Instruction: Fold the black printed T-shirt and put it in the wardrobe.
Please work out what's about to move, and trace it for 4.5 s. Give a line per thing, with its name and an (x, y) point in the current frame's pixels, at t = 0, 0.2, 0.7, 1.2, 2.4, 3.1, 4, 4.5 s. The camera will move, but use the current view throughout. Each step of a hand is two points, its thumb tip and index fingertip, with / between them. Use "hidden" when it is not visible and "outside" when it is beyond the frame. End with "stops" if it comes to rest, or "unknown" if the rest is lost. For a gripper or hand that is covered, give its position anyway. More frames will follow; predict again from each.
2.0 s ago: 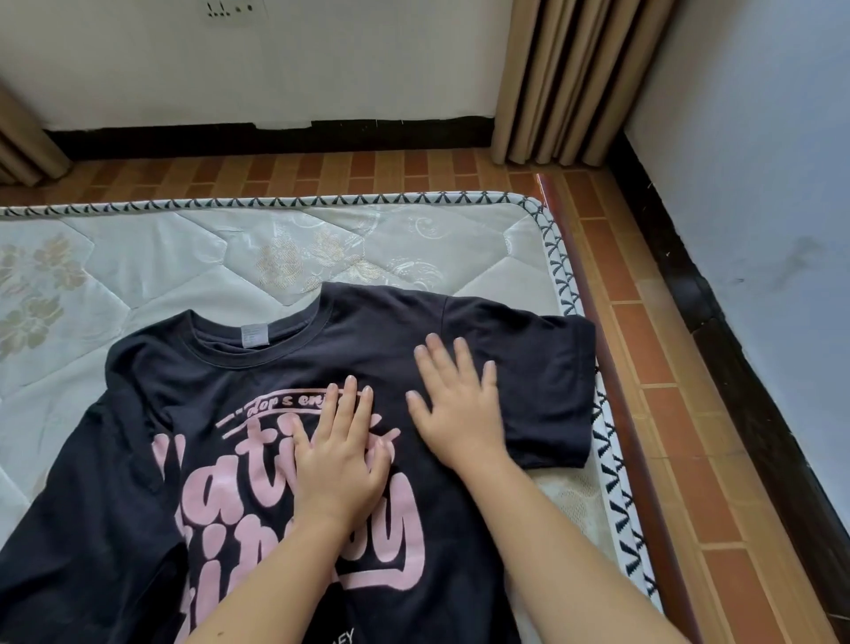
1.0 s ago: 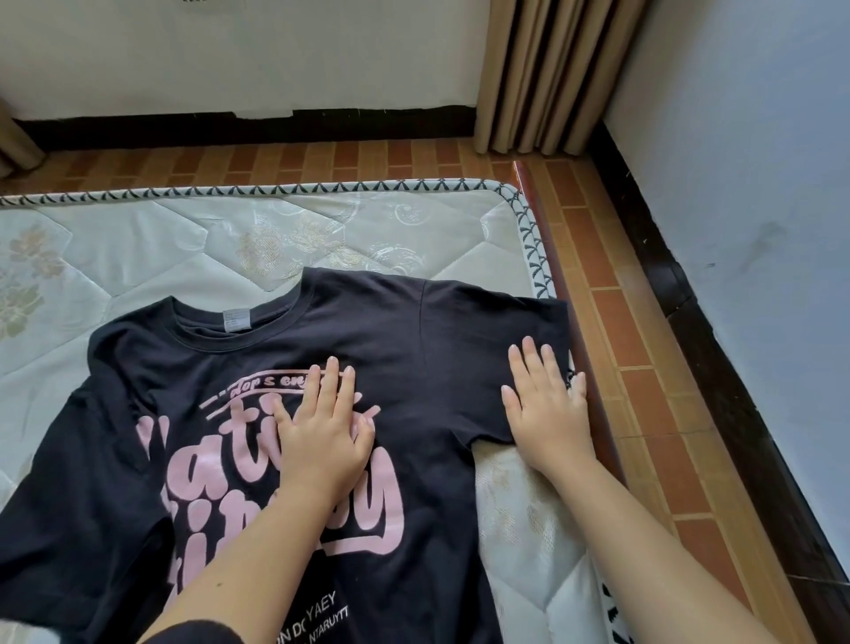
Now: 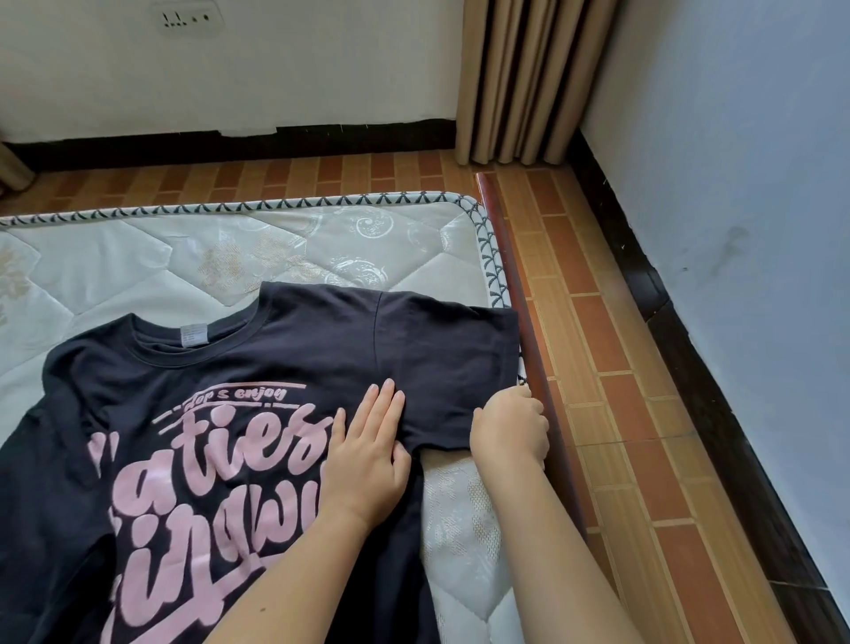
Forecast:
right hand: (498, 409)/(519, 399) (495, 421)/(505, 423) (485, 378)/(483, 386) (501, 390)/(532, 413) (512, 303)/(507, 307) (497, 340)/(519, 345) (509, 420)/(521, 417) (391, 372)/(395, 332)

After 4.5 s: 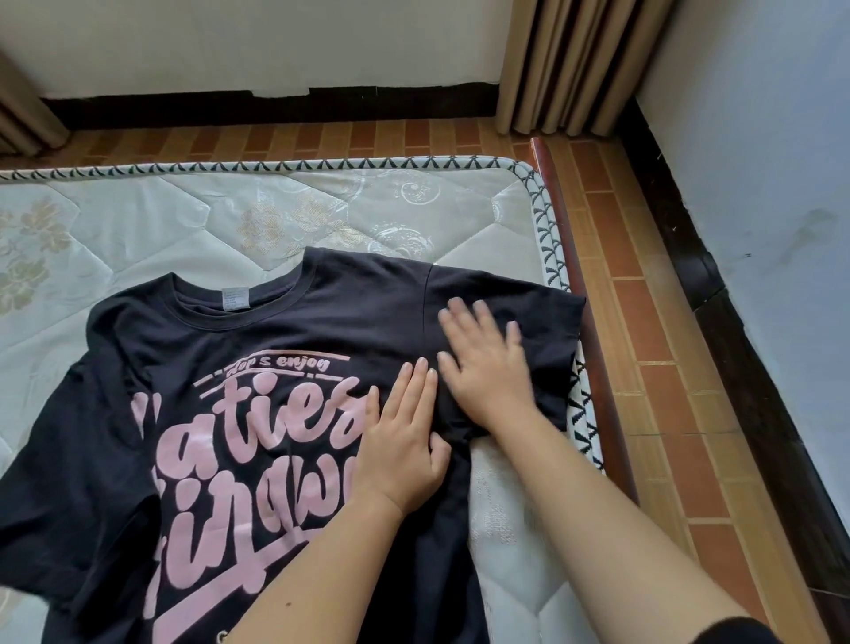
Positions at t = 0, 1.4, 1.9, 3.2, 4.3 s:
black T-shirt with pink print: (272, 528) (272, 528) (272, 528) (222, 566) (222, 541)
left hand: (430, 435)/(426, 373) (270, 527)/(285, 517) outside outside outside
right hand: (439, 349)/(442, 306) (298, 536)/(293, 481) (127, 596)/(120, 538) outside outside

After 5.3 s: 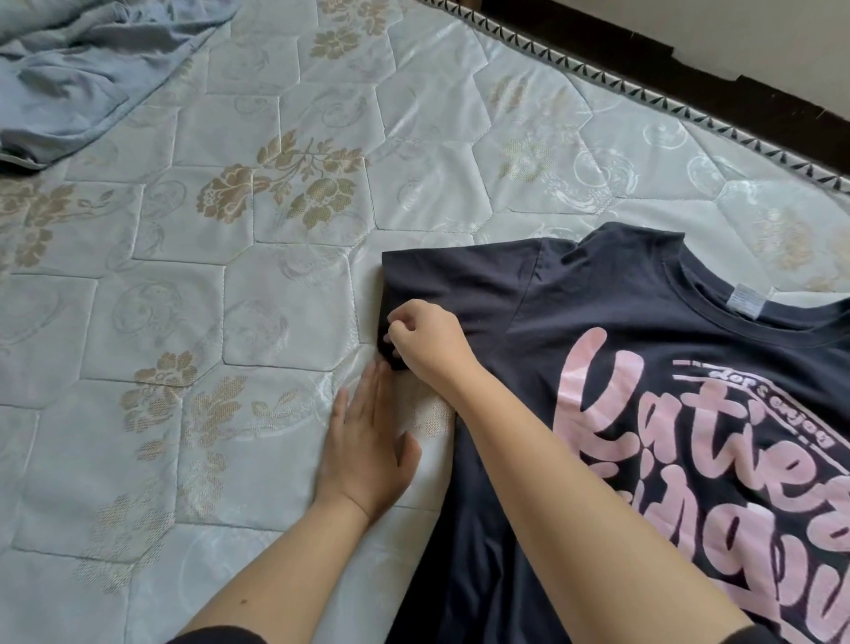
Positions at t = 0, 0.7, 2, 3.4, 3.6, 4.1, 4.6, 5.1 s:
black T-shirt with pink print: (704, 558) (702, 544) (708, 551) (683, 569) (683, 569) (683, 569) (683, 569) (668, 567)
left hand: (404, 434)/(379, 371) (407, 433)/(388, 368) (404, 430)/(386, 369) (409, 430)/(385, 367) (411, 433)/(386, 365) (426, 533)/(433, 497) outside outside
right hand: (400, 324)/(384, 321) (465, 301)/(459, 273) (514, 308)/(529, 259) (614, 423)/(645, 390) (522, 514)/(546, 468) outside/(558, 629) outside outside

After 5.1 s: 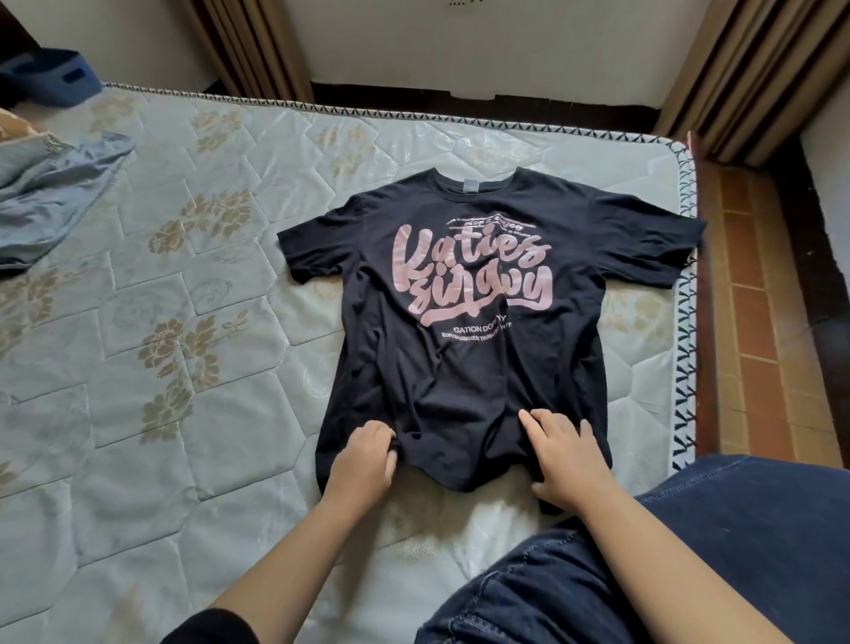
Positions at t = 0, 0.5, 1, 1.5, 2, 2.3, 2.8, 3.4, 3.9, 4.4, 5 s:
black T-shirt with pink print: (471, 312) (470, 311) (468, 308) (468, 309) (467, 311) (465, 310) (468, 313) (476, 319) (476, 324) (472, 332) (474, 331)
left hand: (390, 456)/(389, 451) (259, 466)/(273, 444) (249, 492)/(265, 478) (394, 498)/(396, 462) (558, 471)/(535, 450) (536, 467)/(520, 437) (433, 409)/(452, 399) (348, 470)/(346, 454) (252, 470)/(268, 461) (260, 496)/(274, 481) (426, 391)/(423, 358)
right hand: (533, 470)/(523, 399) (616, 428)/(602, 427) (621, 450)/(606, 454) (625, 450)/(605, 442) (618, 464)/(594, 414) (645, 452)/(614, 416) (702, 396)/(670, 396) (658, 464)/(632, 456) (676, 456)/(645, 449) (633, 504)/(631, 499) (536, 431)/(525, 402)

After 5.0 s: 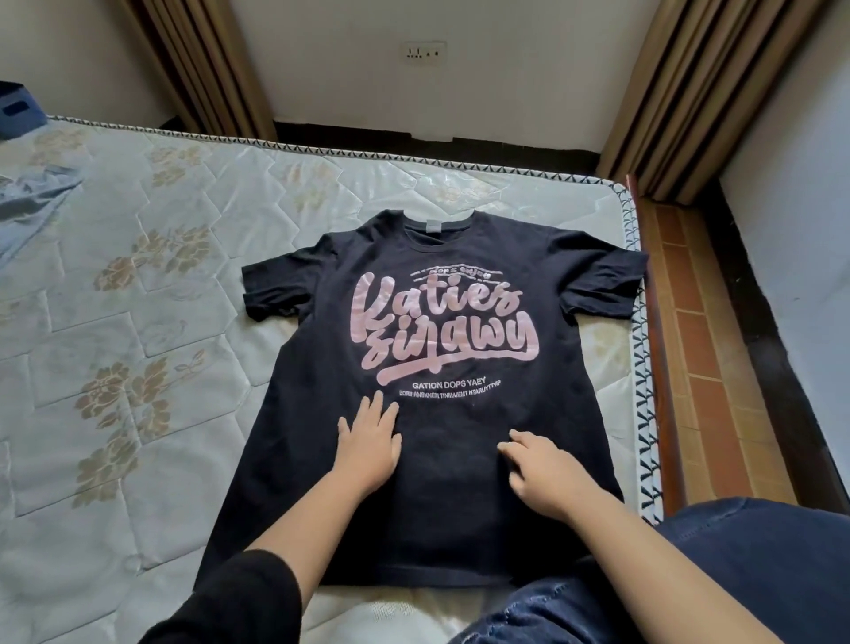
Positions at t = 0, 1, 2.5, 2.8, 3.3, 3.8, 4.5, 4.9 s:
left hand: (396, 428)/(392, 394) (366, 366)/(360, 336) (365, 362)/(359, 340) (367, 359)/(360, 334) (366, 384)/(358, 356) (392, 467)/(397, 426) (396, 460)/(405, 421) (382, 429)/(378, 398)
right hand: (509, 463)/(496, 435) (386, 353)/(398, 335) (517, 348)/(526, 320) (448, 376)/(466, 361) (546, 402)/(562, 372) (470, 441)/(483, 407) (435, 470)/(455, 432) (448, 432)/(478, 403)

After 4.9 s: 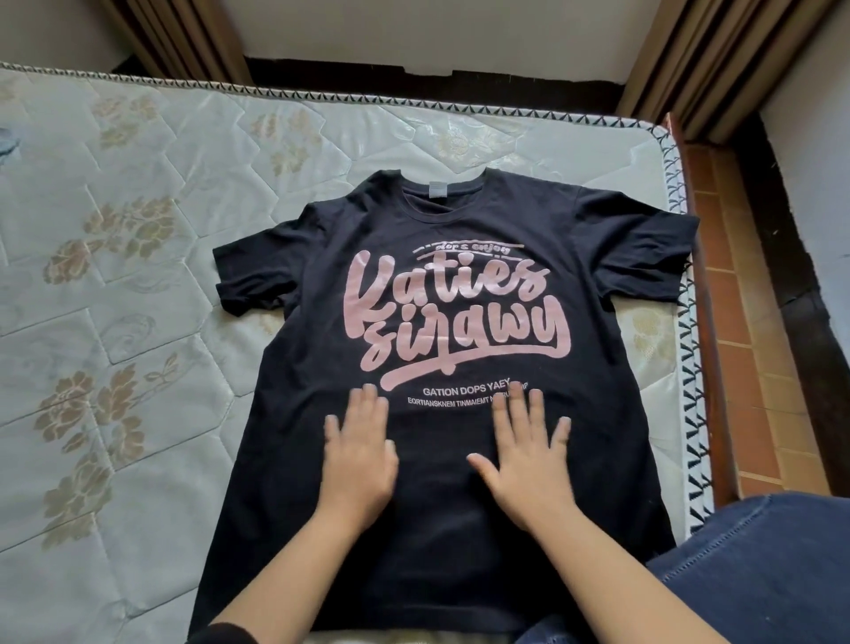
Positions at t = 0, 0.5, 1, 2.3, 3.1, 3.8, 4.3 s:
left hand: (388, 446)/(381, 406) (394, 514)/(390, 460) (445, 495)/(436, 441) (432, 443)/(431, 417) (366, 388)/(355, 352) stops
right hand: (465, 448)/(497, 407) (512, 538)/(534, 412) (451, 538)/(467, 435) (456, 462)/(464, 429) (400, 408)/(407, 385) (380, 414)/(381, 383) (520, 356)/(544, 321)

